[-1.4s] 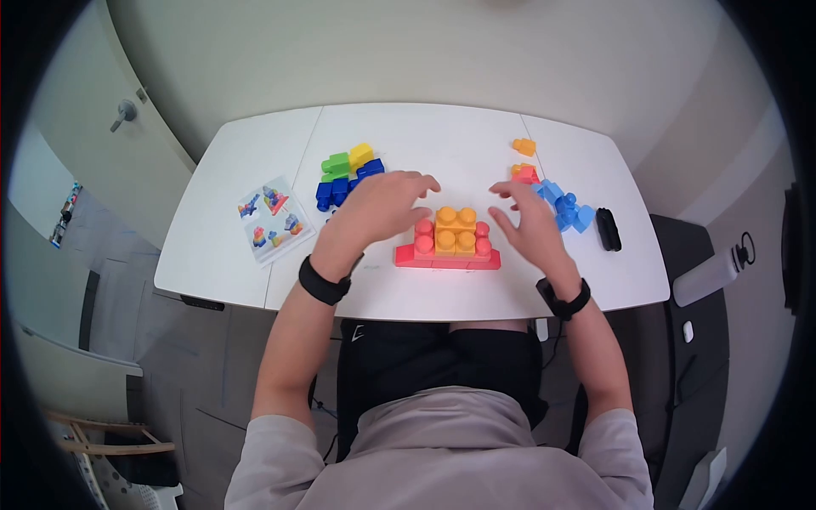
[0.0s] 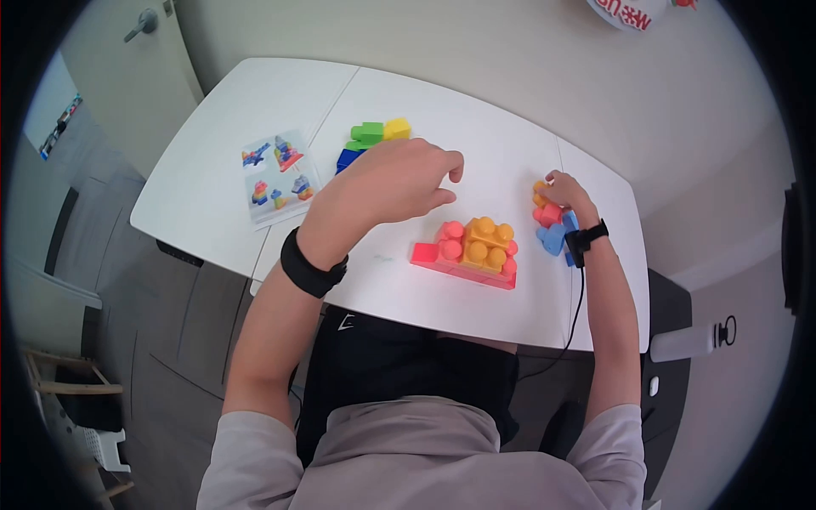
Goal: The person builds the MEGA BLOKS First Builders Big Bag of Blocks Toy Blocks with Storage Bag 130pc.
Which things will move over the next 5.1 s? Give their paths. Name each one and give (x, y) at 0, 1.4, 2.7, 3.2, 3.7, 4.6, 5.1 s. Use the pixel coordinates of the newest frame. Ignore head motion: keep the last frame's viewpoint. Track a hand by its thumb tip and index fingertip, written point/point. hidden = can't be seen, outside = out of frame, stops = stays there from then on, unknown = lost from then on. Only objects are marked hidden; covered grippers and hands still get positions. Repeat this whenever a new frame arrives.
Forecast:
orange single-stud block: (541, 187) (523, 210) (474, 227) (484, 238) stops
orange single-stud block: (539, 200) (540, 231) (529, 247) (534, 253) stops
yellow single-stud block: (391, 131) (391, 131) (391, 131) (391, 131) (397, 132) (475, 104) (542, 191)
yellow single-stud block: (402, 126) (402, 126) (402, 126) (402, 126) (404, 128) (488, 119) (565, 210)
left hand: (444, 192)/(443, 174) (504, 220)/(518, 182) (456, 232)/(457, 205) (452, 221)/(455, 193) (388, 138)/(401, 113) (476, 129)/(485, 101) (542, 221)/(557, 178)
right hand: (538, 188)/(547, 180) (532, 251)/(528, 196) (518, 250)/(526, 230) (520, 251)/(527, 225) (535, 248)/(539, 220) (545, 233)/(557, 199) (558, 221)/(563, 184)

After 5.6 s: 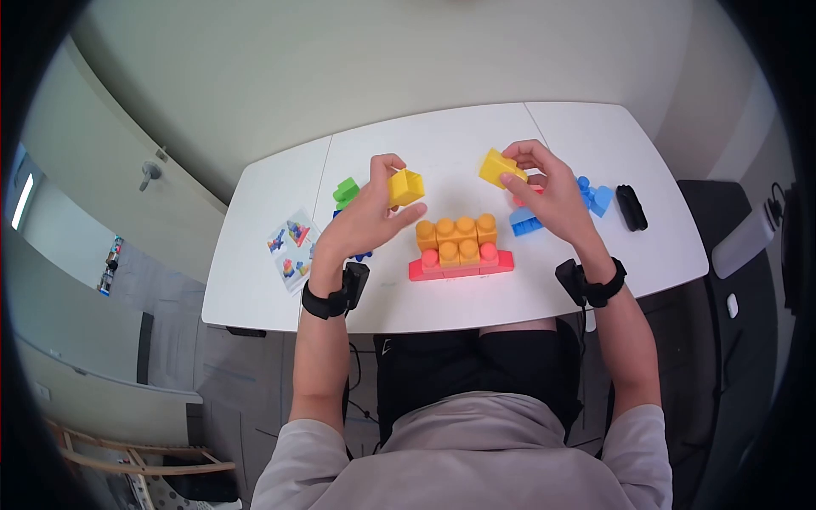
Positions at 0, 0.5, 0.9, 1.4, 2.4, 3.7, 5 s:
yellow single-stud block: (405, 187) (403, 219) (417, 224) (423, 226) (423, 235) stops
yellow single-stud block: (500, 168) (493, 210) (486, 217) (485, 220) (486, 226) stops
green single-stud block: (345, 200) (345, 200) (345, 200) (345, 200) (353, 186) (404, 208) (419, 213)
green single-stud block: (345, 189) (345, 189) (345, 189) (345, 189) (351, 172) (497, 195) (491, 201)
left hand: (421, 203)/(401, 169) (400, 230)/(400, 203) (414, 237)/(413, 212) (417, 242)/(420, 216) (357, 182)/(354, 160) (407, 224)/(398, 194) (320, 185)/(310, 167)
right hand: (501, 175)/(503, 153) (494, 220)/(489, 199) (487, 227)/(475, 200) (484, 235)/(469, 198) (505, 214)/(494, 166) (500, 208)/(496, 179) (553, 162)/(548, 145)

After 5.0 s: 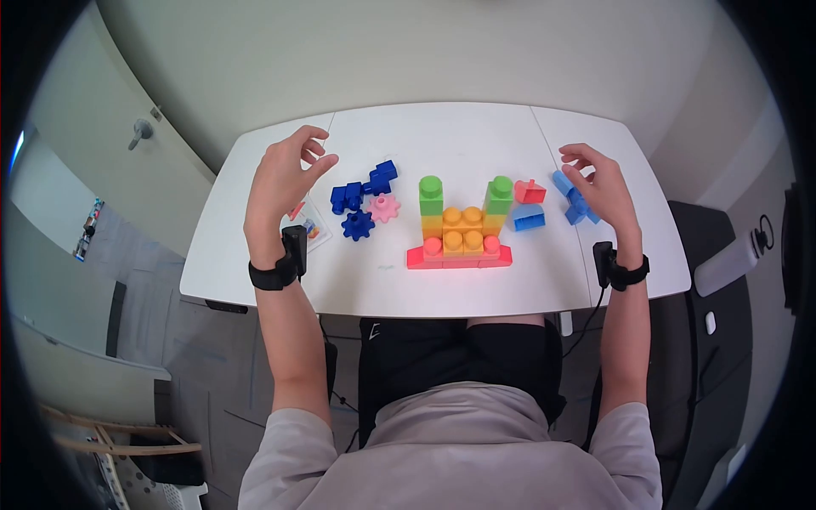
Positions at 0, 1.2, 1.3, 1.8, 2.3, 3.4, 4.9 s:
dark blue single-stud block: (338, 199) (338, 199) (338, 199) hidden hidden (501, 184) (463, 177)
dark blue single-stud block: (353, 195) (353, 195) (353, 195) (348, 182) (343, 168) (518, 146) (478, 209)
left hand: (333, 155)/(323, 136) (349, 166)/(336, 147) (350, 177)/(328, 154) (366, 197)/(341, 178) (346, 180)/(333, 163) (493, 211)/(499, 148) (465, 189)/(462, 155)
right hand: (566, 164)/(562, 148) (588, 173)/(588, 158) (587, 174)/(586, 160) (580, 179)/(580, 162) (578, 176)/(576, 159) (528, 160)/(522, 140) (498, 193)/(498, 163)

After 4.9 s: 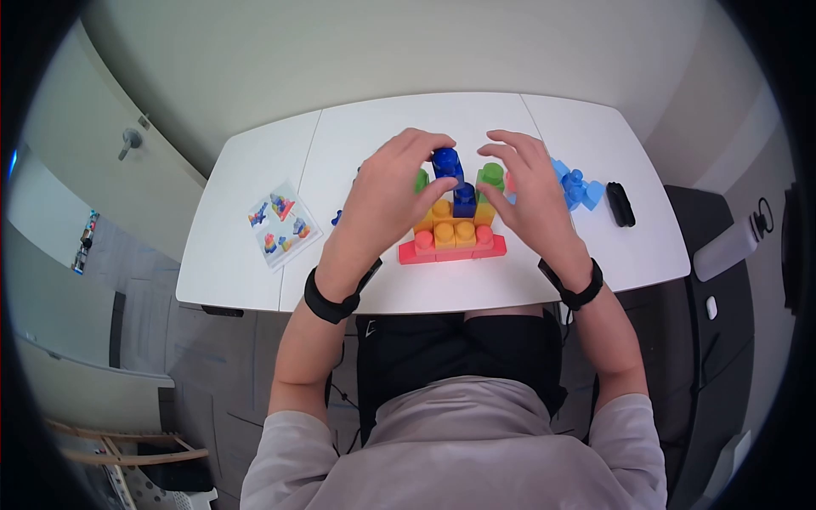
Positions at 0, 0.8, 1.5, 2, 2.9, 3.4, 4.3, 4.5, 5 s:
dark blue single-stud block: (447, 167) (447, 199) (444, 201) stops
dark blue single-stud block: (372, 166) (372, 166) (372, 166) (373, 148) (377, 108) (468, 146) (405, 135) (419, 141) (420, 130)
dark blue single-stud block: (366, 180) (366, 180) (366, 180) (371, 163) (383, 125) (489, 174) (498, 156) (485, 159) (470, 179)
left hand: (452, 180)/(446, 145) (438, 203)/(444, 177) (440, 205)/(447, 178) (421, 160)/(412, 121) (385, 136)/(370, 90) (479, 191)/(460, 115) (416, 152)/(404, 116) (428, 161)/(416, 120) (425, 149)/(411, 107)
right hand: (487, 182)/(484, 152) (478, 201)/(475, 185) (487, 200)/(471, 182) (507, 171)/(506, 134) (527, 172)/(527, 138) (478, 196)/(486, 147) (493, 175)/(507, 139) (486, 177)/(503, 135) (476, 190)/(473, 159)

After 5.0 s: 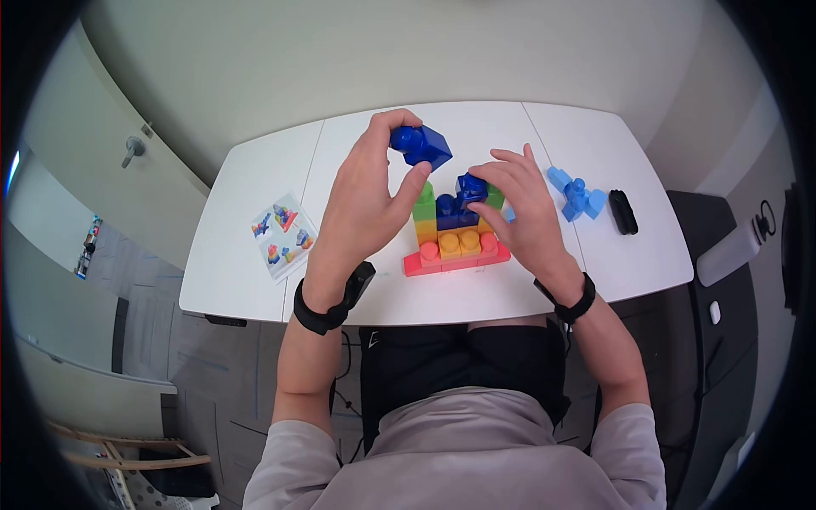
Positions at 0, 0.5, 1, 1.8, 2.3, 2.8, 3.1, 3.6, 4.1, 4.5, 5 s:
dark blue single-stud block: (422, 145) (445, 180) (448, 195) (432, 195) stops
light blue single-stud block: (575, 190) (575, 190) (575, 190) (575, 190) (575, 190) (575, 190) (575, 190) (575, 190) (572, 190) (497, 144) (431, 176)
left hand: (427, 163)/(413, 120) (439, 193)/(451, 155) (436, 200)/(452, 166) (410, 199)/(420, 162) (403, 190)/(403, 171) (393, 184)/(399, 148) (395, 185)/(402, 160) (391, 186)/(400, 161) (389, 185)/(397, 159) (382, 191)/(388, 166) (385, 198)/(393, 169)
right hand: (478, 203)/(475, 172) (482, 207)/(474, 171) (482, 212)/(476, 175) (496, 196)/(491, 153) (484, 189)/(478, 167) (587, 157)/(587, 139) (589, 186)/(589, 169) (590, 198)/(592, 167) (575, 206)/(579, 194) (514, 138)/(511, 116) (440, 166)/(430, 147)

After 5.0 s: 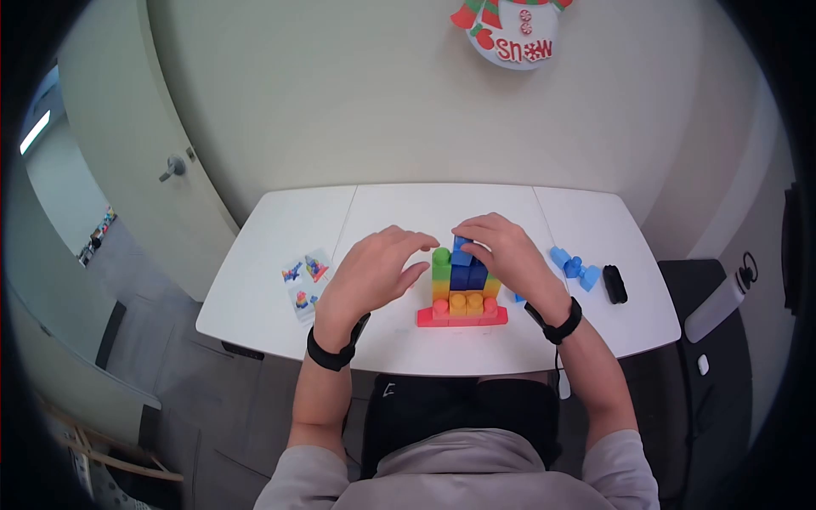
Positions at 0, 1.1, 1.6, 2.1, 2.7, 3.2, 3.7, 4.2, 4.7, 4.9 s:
light blue single-stud block: (573, 268) (573, 268) (573, 268) (570, 261) (565, 238) (504, 228) (482, 235) (478, 246) stops
left hand: (424, 264)/(432, 242) (435, 258)/(446, 240) (443, 262)/(452, 242) (436, 259)/(445, 229) (440, 265)/(451, 235) (438, 267)/(446, 233) (439, 263)/(447, 231) (442, 261)/(450, 232) (447, 264)/(454, 237) (440, 259)/(453, 236)
right hand: (467, 244)/(461, 228) (579, 252)/(580, 241) (577, 264)/(577, 249) (580, 262)/(581, 251) (578, 240)/(580, 227) (527, 232)/(530, 217) (496, 231)/(496, 216) (482, 242)/(484, 228) (533, 239)/(538, 220) (570, 236)/(575, 223)

